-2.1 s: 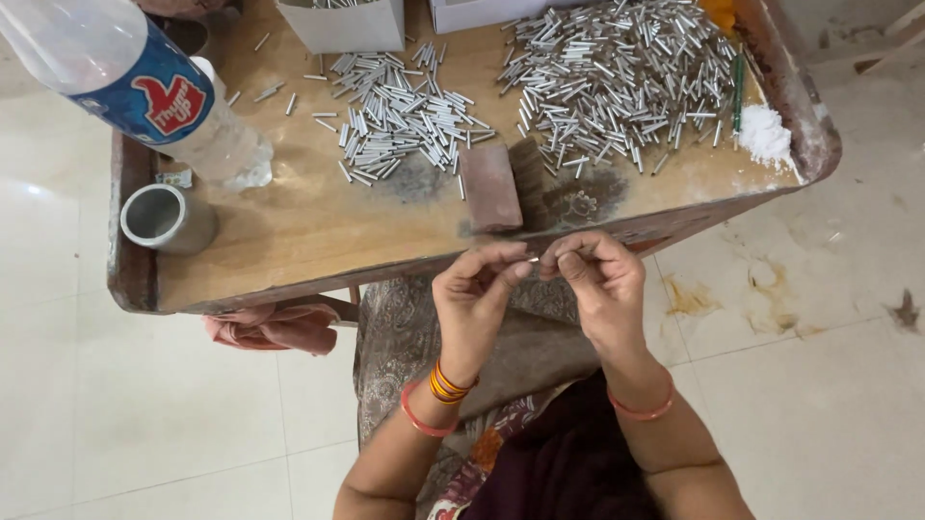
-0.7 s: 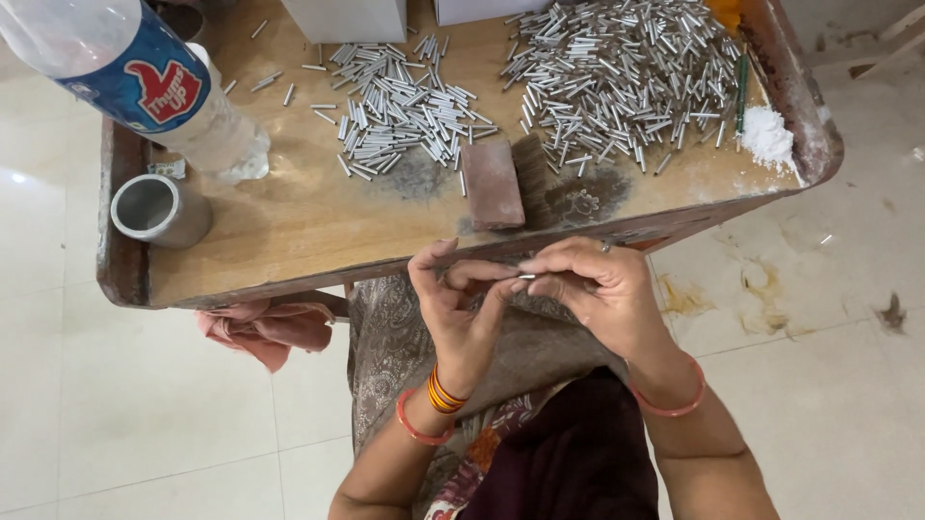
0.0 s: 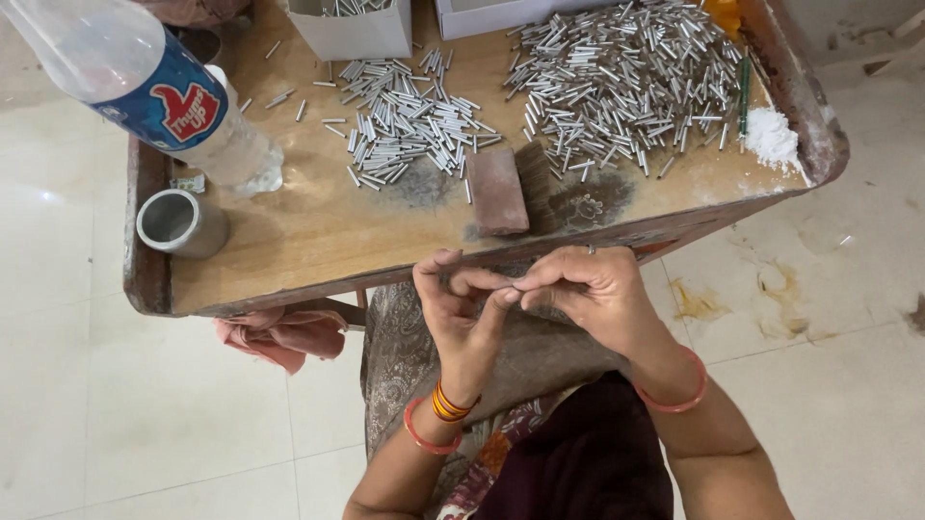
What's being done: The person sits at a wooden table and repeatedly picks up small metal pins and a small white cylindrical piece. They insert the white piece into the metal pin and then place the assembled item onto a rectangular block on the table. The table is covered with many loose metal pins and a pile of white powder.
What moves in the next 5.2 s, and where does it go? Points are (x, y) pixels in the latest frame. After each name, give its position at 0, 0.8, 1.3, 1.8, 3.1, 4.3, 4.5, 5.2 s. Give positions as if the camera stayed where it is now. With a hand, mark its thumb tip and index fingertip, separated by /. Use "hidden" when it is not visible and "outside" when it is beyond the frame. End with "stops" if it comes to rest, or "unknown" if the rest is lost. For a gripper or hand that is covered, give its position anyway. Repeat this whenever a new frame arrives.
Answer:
small silver metal tube: (517, 285) (528, 268) hidden hidden hidden hidden hidden hidden
left hand: (514, 287)/(461, 256) (515, 274)/(477, 242) (549, 235)/(505, 112) (545, 230)/(489, 117) (527, 228)/(480, 137) (527, 190)/(527, 153) (540, 185)/(540, 149) (548, 196)/(541, 157)
right hand: (529, 295)/(527, 283) (552, 259)/(550, 245) (569, 159)/(578, 147) (550, 240)/(526, 121) (586, 180)/(568, 142) (556, 186)/(552, 164) (557, 183)/(555, 166) (597, 197)/(601, 184)

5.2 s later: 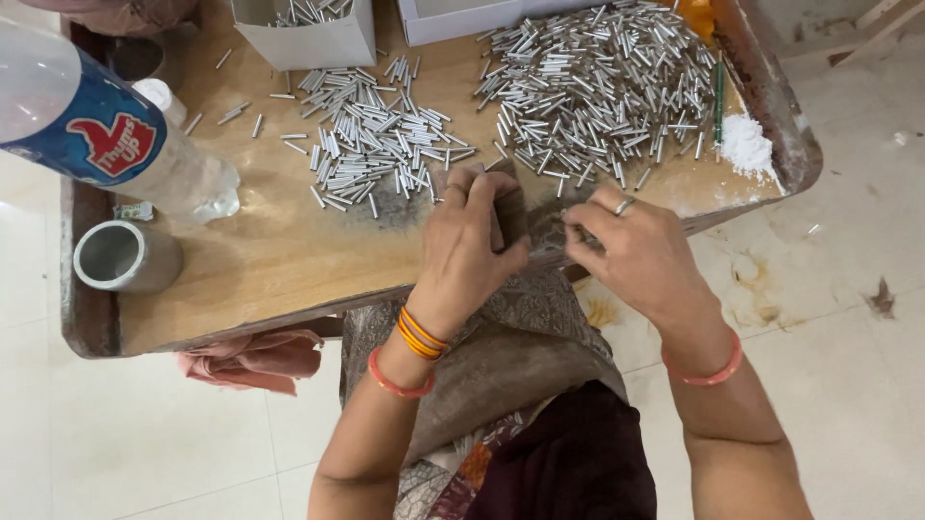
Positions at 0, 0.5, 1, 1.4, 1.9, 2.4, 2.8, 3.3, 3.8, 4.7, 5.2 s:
small silver metal tube: hidden hidden hidden hidden hidden (509, 302) (503, 300) (480, 309) (476, 310) hidden hidden
thin tuft of brown bristles: (565, 225) (549, 244) (511, 304) (507, 289) (526, 239) (519, 296) hidden hidden hidden hidden hidden
left hand: (515, 230)/(504, 191) (503, 281)/(488, 258) (497, 294)/(468, 255) (458, 297)/(446, 271) (388, 226)/(381, 226) (500, 308)/(455, 267) (488, 303)/(433, 283) (471, 306)/(416, 284) (470, 308)/(415, 284) (484, 232)/(477, 200) (507, 230)/(502, 209)
right hand: (566, 227)/(569, 215) (558, 261)/(562, 250) (509, 322)/(517, 298) (528, 273)/(525, 270) (542, 239)/(542, 235) (526, 296)/(525, 290) (516, 296)/(520, 287) (491, 315)/(487, 301) (489, 315)/(480, 304) (524, 224)/(522, 203) (518, 235)/(520, 217)

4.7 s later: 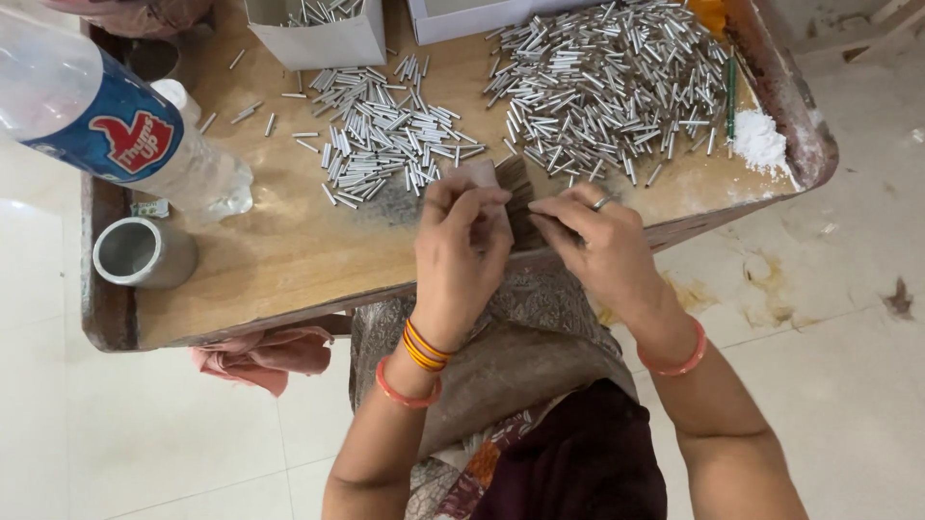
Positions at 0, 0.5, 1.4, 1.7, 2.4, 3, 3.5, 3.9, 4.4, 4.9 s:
small silver metal tube: hidden hidden hidden hidden hidden (482, 270) (522, 303) (509, 305) (497, 315) (513, 290)
thin tuft of brown bristles: hidden hidden (558, 249) (546, 287) (539, 253) (531, 292) (533, 300) hidden hidden hidden
left hand: (500, 224)/(494, 192) (523, 223)/(518, 201) (518, 290)/(500, 257) (532, 292)/(493, 238) (412, 246)/(403, 235) (470, 283)/(470, 275) (515, 309)/(456, 269) (494, 305)/(443, 291) (495, 315)/(433, 282) (505, 299)/(457, 275)
right hand: (541, 218)/(539, 195) (535, 228)/(537, 210) (572, 269)/(573, 257) (546, 308)/(549, 299) (550, 247)/(547, 247) (548, 274)/(546, 268) (538, 299)/(538, 295) (522, 319)/(519, 291) (513, 321)/(510, 307) (532, 284)/(529, 270)

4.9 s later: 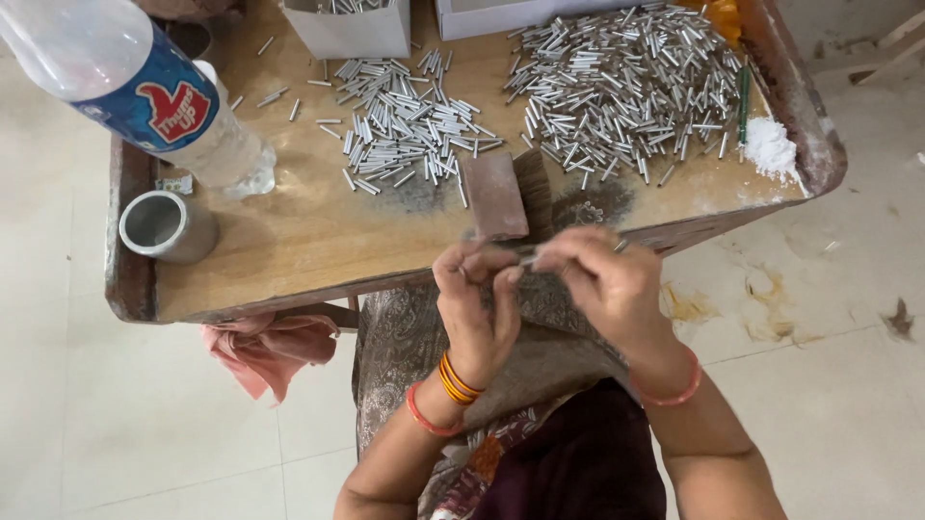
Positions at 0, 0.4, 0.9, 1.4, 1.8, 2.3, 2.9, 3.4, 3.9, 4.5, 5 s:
small silver metal tube: hidden hidden hidden hidden hidden hidden hidden hidden (531, 274) (520, 277) (512, 286)
thin tuft of brown bristles: hidden hidden hidden hidden (586, 213) (568, 257) (526, 275) (552, 220) (542, 271) hidden hidden
left hand: (520, 268)/(476, 240) (541, 228)/(504, 169) (538, 206)/(536, 178) (543, 205)/(535, 192) (550, 230)/(536, 169) (556, 271)/(520, 214) (499, 271)/(488, 241) (425, 189)/(423, 183) (522, 281)/(476, 236) (504, 276)/(455, 256) (507, 288)/(448, 258)
right hand: (546, 255)/(545, 240) (605, 177)/(588, 127) (552, 204)/(550, 189) (563, 205)/(570, 193) (594, 230)/(600, 202) (567, 272)/(572, 261) (544, 263)/(541, 258) (568, 213)/(568, 209) (553, 270)/(551, 266) (535, 285)/(537, 259) (525, 295)/(524, 279)

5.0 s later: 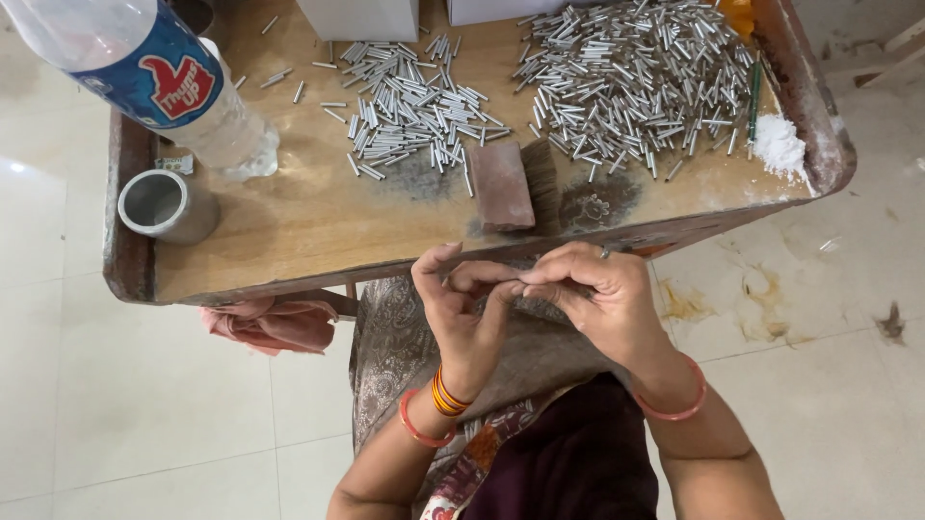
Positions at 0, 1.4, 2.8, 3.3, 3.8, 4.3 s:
thin tuft of brown bristles: hidden hidden (574, 234) (541, 277) (573, 228) (573, 222)
left hand: (514, 282)/(456, 249) (523, 215)/(530, 180) (537, 261)/(525, 234) (529, 270)/(501, 224) (413, 182)/(407, 171) (410, 169)/(402, 168)
right hand: (533, 290)/(533, 273) (567, 216)/(566, 194) (580, 247)/(590, 239) (544, 293)/(553, 266) (592, 211)/(591, 209) (587, 207)/(587, 206)

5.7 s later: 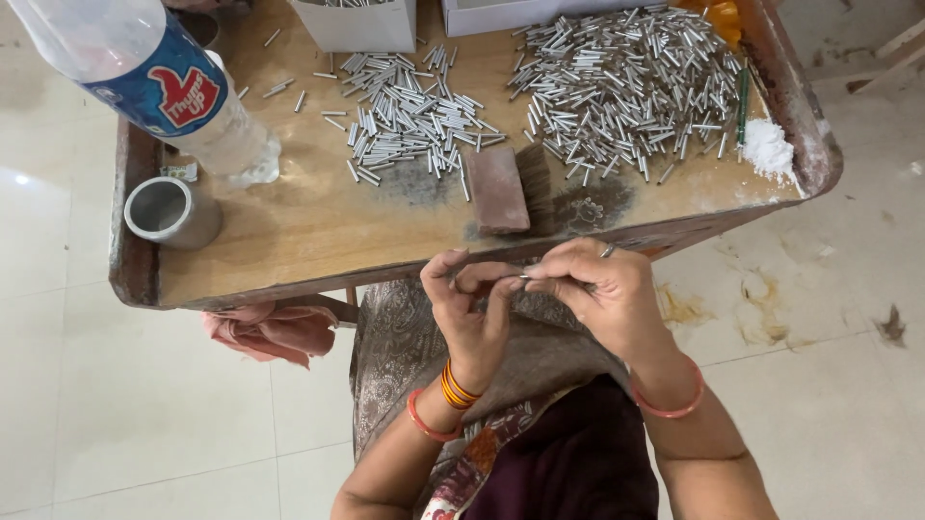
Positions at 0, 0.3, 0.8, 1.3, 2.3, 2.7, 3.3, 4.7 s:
thin tuft of brown bristles: hidden hidden hidden hidden (572, 196) (582, 207) (554, 263) (570, 216)
left hand: (510, 276)/(464, 254) (510, 279)/(458, 249) (521, 274)/(474, 243) (543, 225)/(528, 163) (546, 212)/(543, 190) (547, 230)/(530, 188) (542, 262)/(507, 219) (399, 160)/(405, 142)
right hand: (535, 288)/(532, 255) (530, 289)/(528, 273) (545, 275)/(536, 265) (611, 196)/(595, 147) (575, 209)/(583, 196) (583, 231)/(590, 206) (551, 281)/(562, 267) (584, 197)/(585, 195)

